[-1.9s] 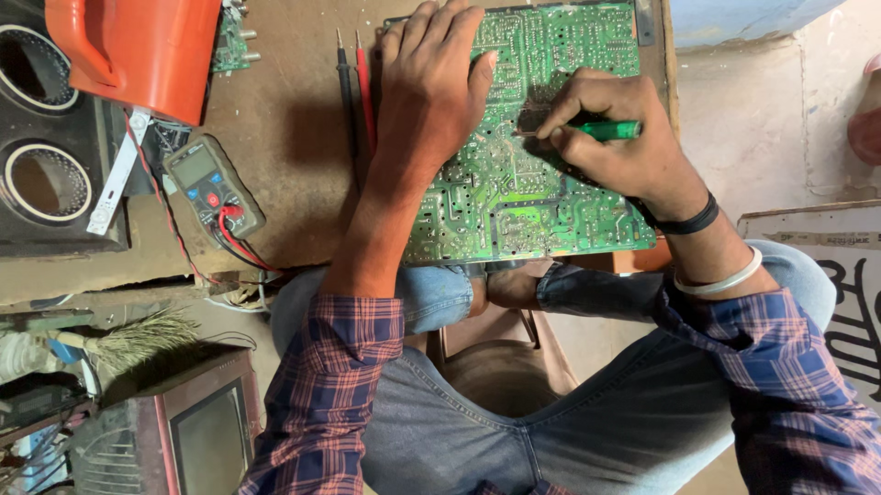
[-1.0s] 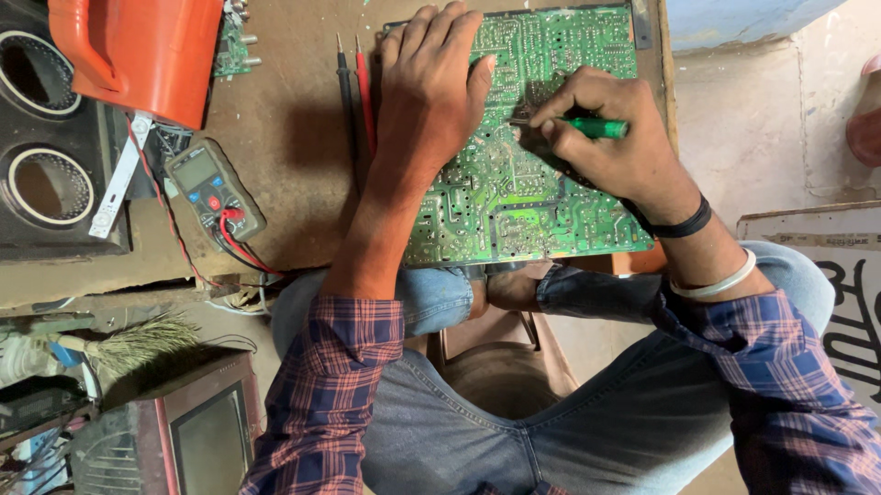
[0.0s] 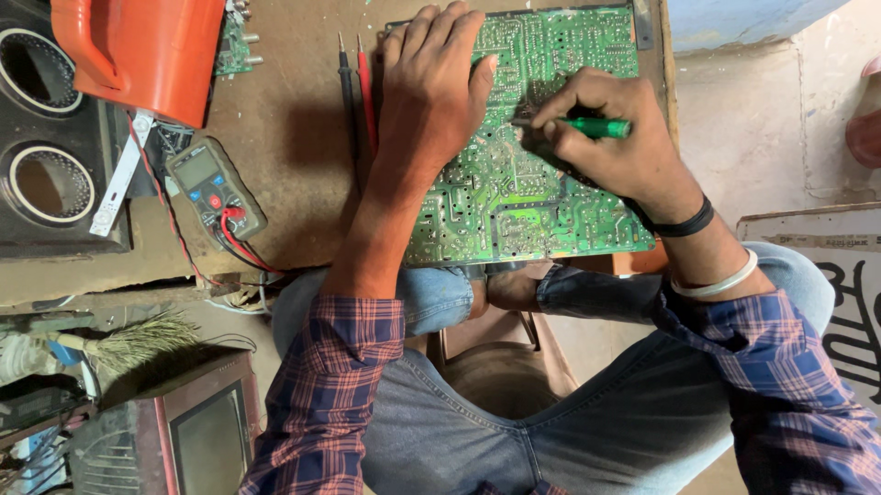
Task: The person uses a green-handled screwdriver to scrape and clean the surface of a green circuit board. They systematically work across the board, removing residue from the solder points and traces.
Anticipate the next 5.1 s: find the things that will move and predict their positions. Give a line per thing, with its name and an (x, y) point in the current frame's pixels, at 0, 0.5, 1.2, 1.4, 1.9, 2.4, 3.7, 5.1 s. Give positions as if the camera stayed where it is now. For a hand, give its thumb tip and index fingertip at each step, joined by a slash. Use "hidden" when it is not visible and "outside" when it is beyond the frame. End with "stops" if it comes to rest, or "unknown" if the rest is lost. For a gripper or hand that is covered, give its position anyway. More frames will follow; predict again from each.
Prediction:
right hand: (556, 134)/(544, 128) (554, 141)/(542, 136) (562, 138)/(546, 134) (567, 143)/(548, 139) (566, 138)/(550, 136) (567, 142)/(551, 142) (564, 152)/(549, 150) (562, 149)/(551, 145)

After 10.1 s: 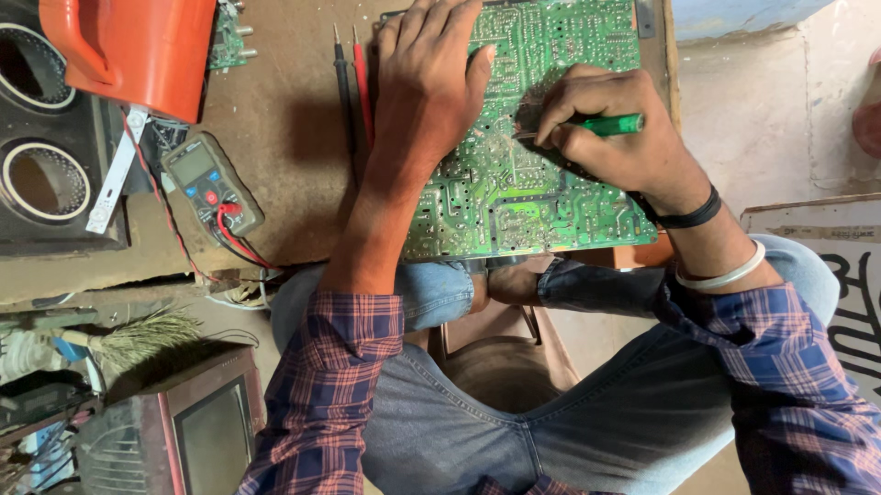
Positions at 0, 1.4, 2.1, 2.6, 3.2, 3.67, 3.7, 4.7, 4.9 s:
green-handled screwdriver: (589, 128) (589, 131) (585, 131) (588, 129) (589, 129) (599, 123) (599, 123) (606, 121) (609, 122)
right hand: (565, 134)/(546, 139) (566, 139)/(548, 144) (565, 136)/(544, 142) (567, 133)/(548, 142) (568, 137)/(550, 142) (578, 128)/(555, 134) (577, 128)/(555, 135) (584, 129)/(560, 140) (588, 134)/(561, 146)

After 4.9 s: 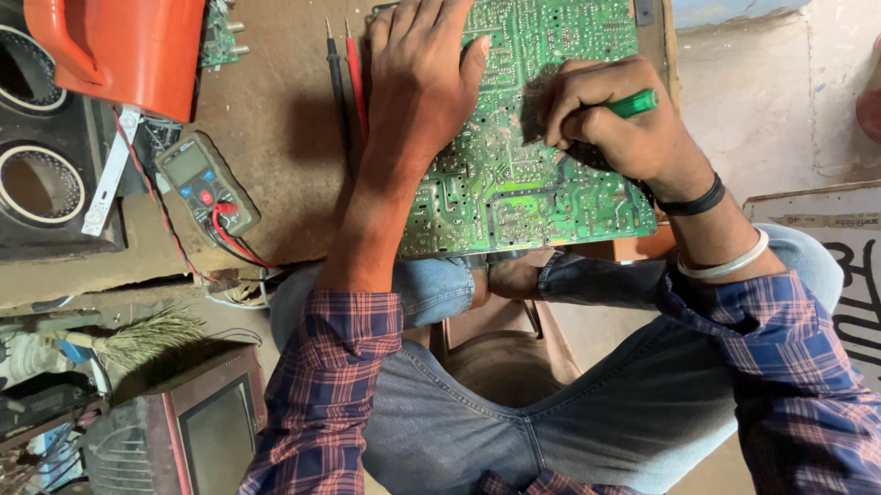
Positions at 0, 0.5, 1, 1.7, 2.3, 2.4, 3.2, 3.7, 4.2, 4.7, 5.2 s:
green-handled screwdriver: (604, 113) (604, 112) (601, 115) (609, 110) (591, 113) (598, 114) (611, 105) (544, 152) (536, 139) (509, 198) (535, 146)
left hand: (485, 41)/outside (486, 40)/outside (487, 38)/outside (486, 39)/outside (487, 38)/outside (488, 36)/outside (487, 41)/outside (484, 42)/(464, 2) (485, 37)/(465, 0) stops
right hand: (583, 125)/(556, 139) (581, 123)/(555, 139) (577, 123)/(556, 137) (583, 122)/(562, 135) (569, 119)/(550, 122) (572, 124)/(553, 126) (580, 108)/(565, 117) (530, 176)/(531, 169) (509, 154)/(524, 158) (483, 215)/(504, 198) (516, 171)/(513, 164)

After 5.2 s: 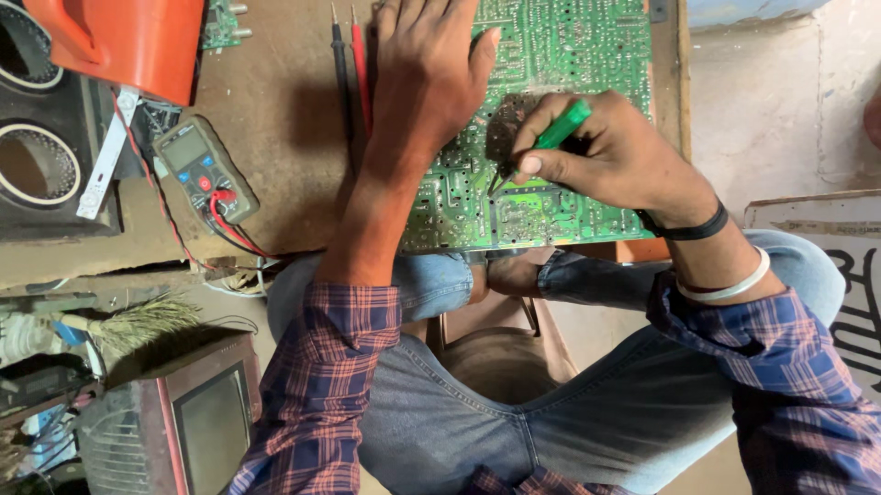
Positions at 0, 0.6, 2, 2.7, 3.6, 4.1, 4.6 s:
green-handled screwdriver: (545, 142) (534, 159) hidden (504, 210) (468, 224) (484, 238) (565, 140)
left hand: (495, 33)/outside (494, 35)/outside (393, 51)/(375, 12) (511, 20)/outside (518, 17)/outside (516, 9)/outside (503, 23)/outside
right hand: (524, 167)/(522, 160) (514, 188)/(513, 174) (435, 227)/(415, 209) (498, 214)/(502, 194) (490, 222)/(487, 196) (497, 248)/(484, 211) (529, 151)/(527, 164)

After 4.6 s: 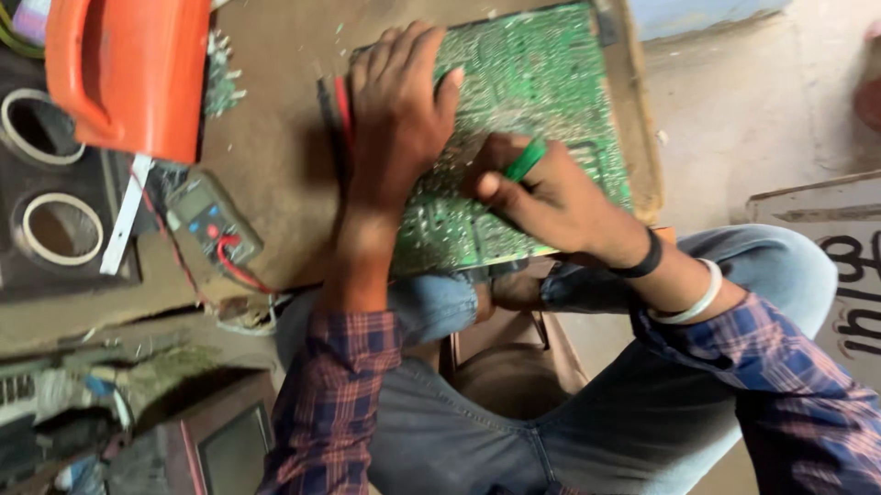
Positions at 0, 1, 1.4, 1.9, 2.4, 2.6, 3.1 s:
green-handled screwdriver: (513, 172) (499, 181) (465, 245) (461, 270) (461, 277) (463, 285) (469, 274)
left hand: (456, 70)/(437, 24) (458, 57)/(436, 57) stops
right hand: (479, 186)/(486, 195) (481, 192)/(486, 210) (445, 264)/(476, 243) (470, 296)/(461, 250) (465, 273)/(447, 257) (466, 283)/(449, 269) (462, 283)/(461, 259)

